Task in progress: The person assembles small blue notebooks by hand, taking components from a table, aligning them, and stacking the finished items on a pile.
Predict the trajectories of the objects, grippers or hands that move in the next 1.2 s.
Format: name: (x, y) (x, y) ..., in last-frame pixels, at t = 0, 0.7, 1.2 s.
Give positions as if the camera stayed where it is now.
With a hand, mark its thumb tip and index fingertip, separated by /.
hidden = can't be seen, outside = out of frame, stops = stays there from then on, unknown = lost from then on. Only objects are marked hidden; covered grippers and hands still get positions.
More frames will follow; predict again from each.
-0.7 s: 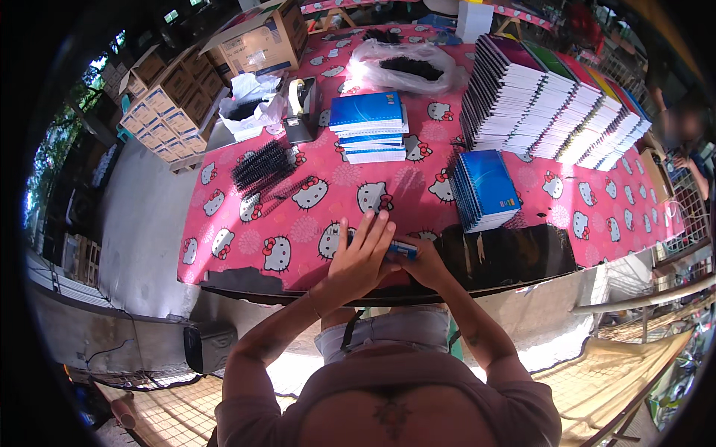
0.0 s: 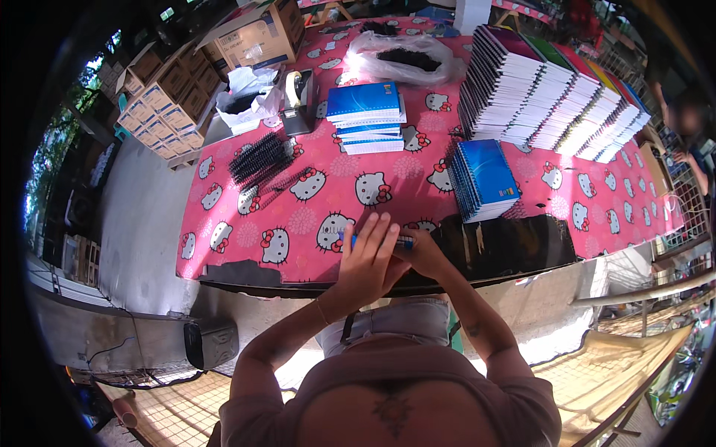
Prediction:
small blue spiral notebook: (383, 240) (396, 248) (454, 180)
left hand: (406, 263)/(396, 228) (393, 245)/(393, 234) (441, 163)/(450, 133)
right hand: (390, 250)/(385, 232) (410, 248)/(414, 240) (467, 195)/(476, 161)

